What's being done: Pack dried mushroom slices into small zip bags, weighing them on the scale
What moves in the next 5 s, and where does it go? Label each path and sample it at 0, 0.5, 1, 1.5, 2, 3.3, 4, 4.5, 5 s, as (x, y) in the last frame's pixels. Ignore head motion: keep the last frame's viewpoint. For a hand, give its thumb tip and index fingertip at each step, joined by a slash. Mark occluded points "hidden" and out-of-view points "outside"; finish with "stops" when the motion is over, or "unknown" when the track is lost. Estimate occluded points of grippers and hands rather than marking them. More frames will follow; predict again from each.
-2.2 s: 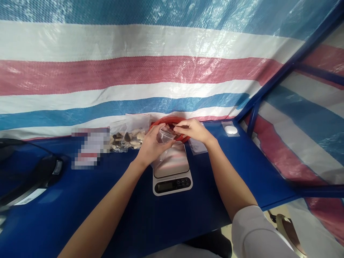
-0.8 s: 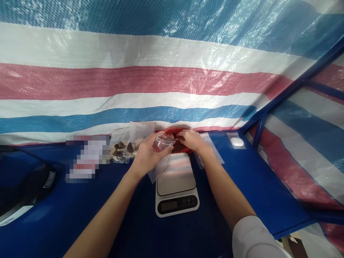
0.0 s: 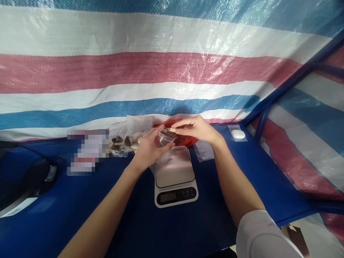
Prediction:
small clear zip bag: (164, 148) (166, 155) (161, 150) (157, 148) (156, 147) (162, 154) (147, 164) (146, 162) (149, 155)
dried mushroom slice: (172, 130) (169, 142) hidden hidden hidden hidden hidden hidden hidden
left hand: (175, 143)/(168, 125) (180, 150)/(176, 131) (174, 145)/(169, 126) (167, 141)/(161, 126) (166, 141)/(159, 124) (176, 147)/(174, 135) (158, 157)/(152, 138) (154, 154)/(147, 135) (161, 149)/(156, 131)
right hand: (174, 132)/(168, 130) (171, 141)/(168, 147) (173, 138)/(165, 138) (172, 139)/(172, 138) (171, 140)/(166, 135) (170, 139)/(164, 143) (171, 138)/(165, 140) (158, 143)/(159, 143) (159, 144)/(158, 141)

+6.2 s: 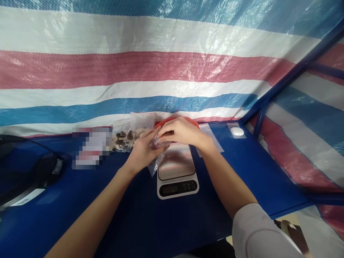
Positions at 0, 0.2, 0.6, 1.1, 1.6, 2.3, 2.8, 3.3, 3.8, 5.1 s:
small clear zip bag: (156, 153) (155, 153) (151, 148) (150, 147) (150, 147) (149, 146) (149, 147) (149, 147) (150, 146) (159, 150)
dried mushroom slice: hidden hidden hidden hidden hidden hidden hidden hidden (170, 128) (166, 137)
left hand: (168, 145)/(166, 130) (167, 144)/(165, 130) (161, 140)/(156, 125) (159, 140)/(155, 125) (160, 140)/(155, 125) (159, 139)/(155, 124) (159, 140)/(156, 124) (160, 140)/(155, 125) (160, 140)/(155, 124) (171, 147)/(167, 127)
right hand: (161, 137)/(160, 143) (159, 139)/(156, 145) (171, 128)/(166, 128) (164, 132)/(162, 135) (168, 132)/(165, 135) (167, 135)/(164, 138) (169, 133)/(165, 136) (165, 134)/(164, 137) (166, 131)/(165, 130) (164, 141)/(161, 142)

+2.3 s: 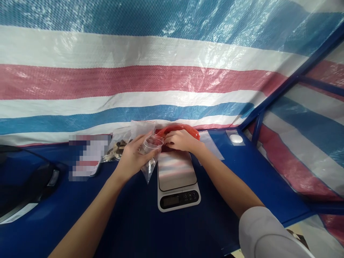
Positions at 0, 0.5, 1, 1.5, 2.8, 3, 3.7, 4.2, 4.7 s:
small clear zip bag: (150, 156) (150, 156) (151, 156) (151, 155) (160, 159) (163, 161) (181, 163) (180, 161) (180, 161)
dried mushroom slice: hidden hidden hidden (171, 136) (167, 146) (170, 151) hidden hidden hidden
left hand: (160, 148)/(156, 133) (161, 149)/(157, 133) (162, 149)/(157, 133) (161, 150)/(157, 133) (173, 157)/(169, 136) (178, 159)/(173, 137) (173, 173)/(171, 157) (158, 173)/(157, 158) (152, 177)/(152, 162)
right hand: (168, 143)/(164, 146) (170, 141)/(165, 144) (166, 142)/(164, 144) (167, 139)/(165, 138) (166, 151)/(162, 152) (169, 156)/(168, 158) (197, 164)/(194, 161) (206, 160)/(202, 157) (200, 170)/(196, 156)

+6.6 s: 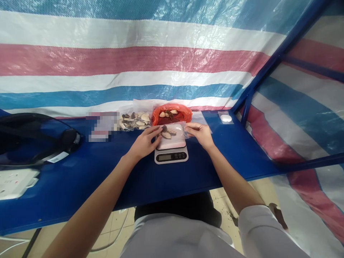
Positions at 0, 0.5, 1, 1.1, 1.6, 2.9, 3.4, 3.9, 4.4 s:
left hand: (162, 137)/(164, 129) (163, 134)/(165, 129) (174, 117)/(175, 116) (174, 116)/(175, 117) (169, 115)/(166, 118) (162, 118)/(162, 121) (165, 120)/(164, 123) (165, 121)/(165, 124) (168, 123)/(166, 126)
right hand: (184, 128)/(185, 125) (184, 131)/(185, 128) (178, 121)/(176, 118) (177, 119)/(176, 117) (182, 114)/(181, 115) (179, 119)/(179, 123) (178, 120)/(178, 125) (177, 120)/(178, 125) (176, 121)/(176, 124)

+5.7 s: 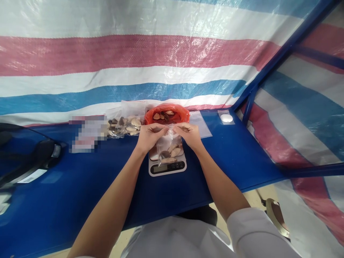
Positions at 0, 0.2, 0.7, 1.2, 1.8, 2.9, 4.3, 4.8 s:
small clear zip bag: (169, 145) (170, 145) (170, 145) (172, 145) (172, 144) (171, 142) (172, 141) (166, 137)
left hand: (171, 129)/(168, 129) (173, 130)/(169, 128) (168, 128)/(166, 129) (168, 129)/(166, 130) (167, 127)/(165, 131) (165, 126)/(163, 127) (164, 124)/(163, 131) (157, 121)/(159, 126)
right hand: (172, 128)/(172, 128) (172, 129)/(172, 128) (174, 127)/(174, 129) (173, 128)/(172, 130) (173, 126)/(173, 128) (177, 125)/(176, 126) (178, 122)/(178, 126) (173, 135)/(173, 126)

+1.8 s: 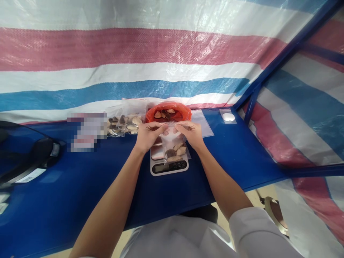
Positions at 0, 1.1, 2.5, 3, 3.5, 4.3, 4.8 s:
small clear zip bag: (174, 143) (173, 141) (174, 140) (168, 136) (149, 121) (124, 118) (121, 120)
left hand: (169, 126)/(167, 130) (167, 124)/(165, 126) (166, 123)/(165, 130) (159, 119)/(160, 125) (127, 121)/(130, 118) (111, 118)/(113, 112) (115, 118)/(119, 114)
right hand: (175, 125)/(175, 127) (180, 124)/(178, 125) (181, 121)/(180, 125) (176, 134)/(175, 125) (152, 120)/(153, 117) (116, 108)/(112, 104) (124, 130)/(121, 118)

